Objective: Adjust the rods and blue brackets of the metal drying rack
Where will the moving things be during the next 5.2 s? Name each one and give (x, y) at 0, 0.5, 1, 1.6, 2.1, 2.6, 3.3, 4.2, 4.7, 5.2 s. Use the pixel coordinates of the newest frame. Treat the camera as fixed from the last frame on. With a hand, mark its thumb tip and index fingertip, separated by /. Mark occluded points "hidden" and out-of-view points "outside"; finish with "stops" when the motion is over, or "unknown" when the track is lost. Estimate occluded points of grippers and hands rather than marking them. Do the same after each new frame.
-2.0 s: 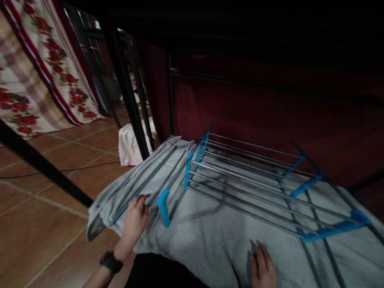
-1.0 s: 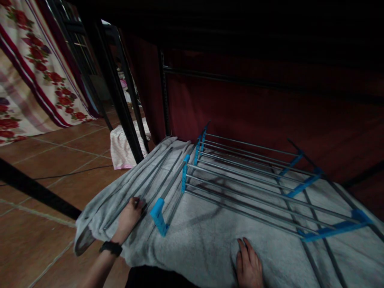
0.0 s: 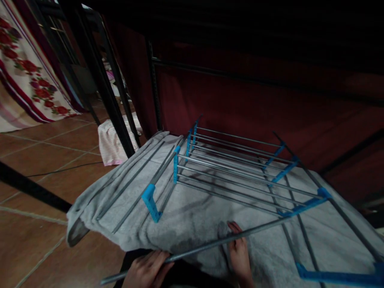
gray metal rod: (173, 195) (217, 236) (219, 229) (222, 232) (225, 235) (226, 238) (226, 237) (221, 235) (225, 234) (225, 236)
right hand: (231, 238)/(228, 227) (245, 257)/(239, 251) (226, 238)/(221, 228) (229, 245)/(220, 235) (231, 247)/(221, 235) (231, 250)/(221, 238) (229, 249)/(220, 238) (222, 242)/(217, 235) (216, 242)/(217, 233) (213, 244)/(215, 234)

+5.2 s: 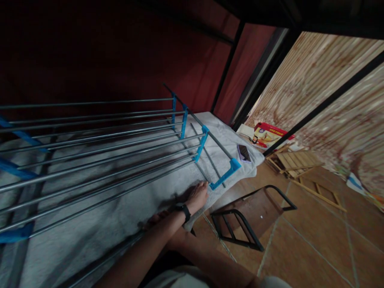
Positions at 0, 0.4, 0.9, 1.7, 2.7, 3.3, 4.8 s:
gray metal rod: (153, 226) (159, 220) (160, 221) (161, 223) (158, 224) (158, 225) (154, 236)
metal rack with blue brackets: (132, 152) (132, 152) (136, 147) (136, 147) (136, 147) (133, 154) (124, 167)
right hand: (149, 240)/(146, 230) (204, 217)/(198, 214) (215, 190)/(212, 189) (215, 190)/(211, 188) (215, 194)/(210, 188) (214, 195)/(211, 189) (193, 221)/(194, 206)

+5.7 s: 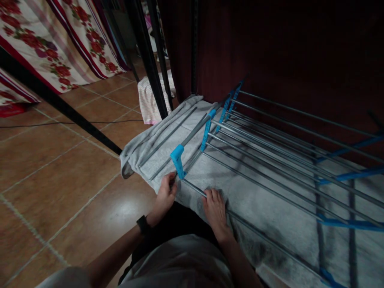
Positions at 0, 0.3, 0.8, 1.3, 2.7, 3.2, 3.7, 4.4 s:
gray metal rod: (237, 218) (236, 216) (236, 216) (237, 216) (237, 214) (235, 211) (233, 210) (235, 213)
metal rack with blue brackets: (265, 158) (264, 156) (264, 158) (265, 157) hidden hidden (258, 152) (266, 156)
left hand: (176, 184)/(175, 176) (183, 183)/(184, 175) (182, 180)/(185, 174) (183, 180)/(184, 175) unknown
right hand: (206, 198)/(204, 194) (205, 197)/(204, 195) (205, 196)/(204, 195) (205, 196)/(204, 196) (221, 207)/(225, 209) (220, 207)/(225, 208) (221, 206)/(224, 208) (231, 217)/(231, 213)

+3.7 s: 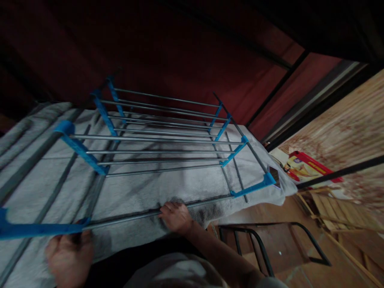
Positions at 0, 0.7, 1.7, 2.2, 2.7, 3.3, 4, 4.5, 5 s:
gray metal rod: (172, 209) (173, 211) (169, 214) (148, 220) (173, 210) (180, 207) stops
left hand: (90, 231)/(86, 235) (87, 234)/(85, 234) (83, 241)/(83, 235) (170, 223)/(173, 211) (185, 216)/(191, 214) (190, 208)/(199, 203) (199, 204)/(211, 198) stops
right hand: (158, 217)/(163, 215) (172, 217)/(172, 214) (178, 218)/(171, 219) unknown

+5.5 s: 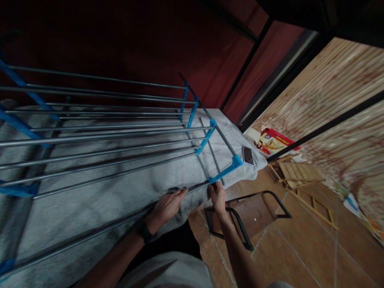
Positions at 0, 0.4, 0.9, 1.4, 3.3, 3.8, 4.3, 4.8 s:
gray metal rod: (149, 208) (147, 208) (148, 211) (143, 215) (138, 216) stops
gray metal rod: outside outside outside outside hidden (125, 245) (141, 225) (144, 223)
metal rack with blue brackets: (137, 138) (136, 138) (131, 142) (137, 146) (125, 144) stops
left hand: (176, 200)/(187, 191) (178, 199)/(188, 191) (149, 216)/(151, 209) (141, 221)/(146, 217) unknown
right hand: (212, 186)/(210, 185) (211, 186)/(210, 187) (211, 190)/(211, 185) (211, 191)/(212, 188) (152, 224)/(139, 219) (165, 208)/(165, 197) (193, 188)/(190, 189) (200, 187)/(198, 187)

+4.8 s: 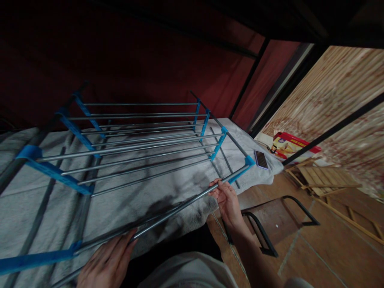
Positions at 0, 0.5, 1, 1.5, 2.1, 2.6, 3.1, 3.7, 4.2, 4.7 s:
gray metal rod: (175, 213) (178, 211) (173, 217) (172, 216) (163, 214) (149, 221) (164, 217) (168, 215) (169, 214) (171, 214)
metal rack with blue brackets: (156, 149) (156, 149) (156, 149) (156, 149) (156, 149) (156, 149) (156, 149) (156, 149) (156, 149) (157, 157)
left hand: (122, 256)/(139, 236) (134, 249)/(143, 230) (133, 251)/(140, 235) (133, 248)/(143, 231) (143, 229)/(148, 218) (142, 234)/(149, 223) (138, 244)/(149, 228) outside/(99, 278) (52, 264)/(64, 251) (52, 269)/(64, 251)
right hand: (218, 183)/(216, 183) (213, 186)/(209, 189) (203, 195)/(200, 197) (204, 194)/(202, 195) (194, 208)/(191, 211) (153, 219)/(147, 221) (80, 262)/(79, 254) (73, 266)/(58, 263) (70, 269)/(64, 266) (61, 274)/(63, 259)

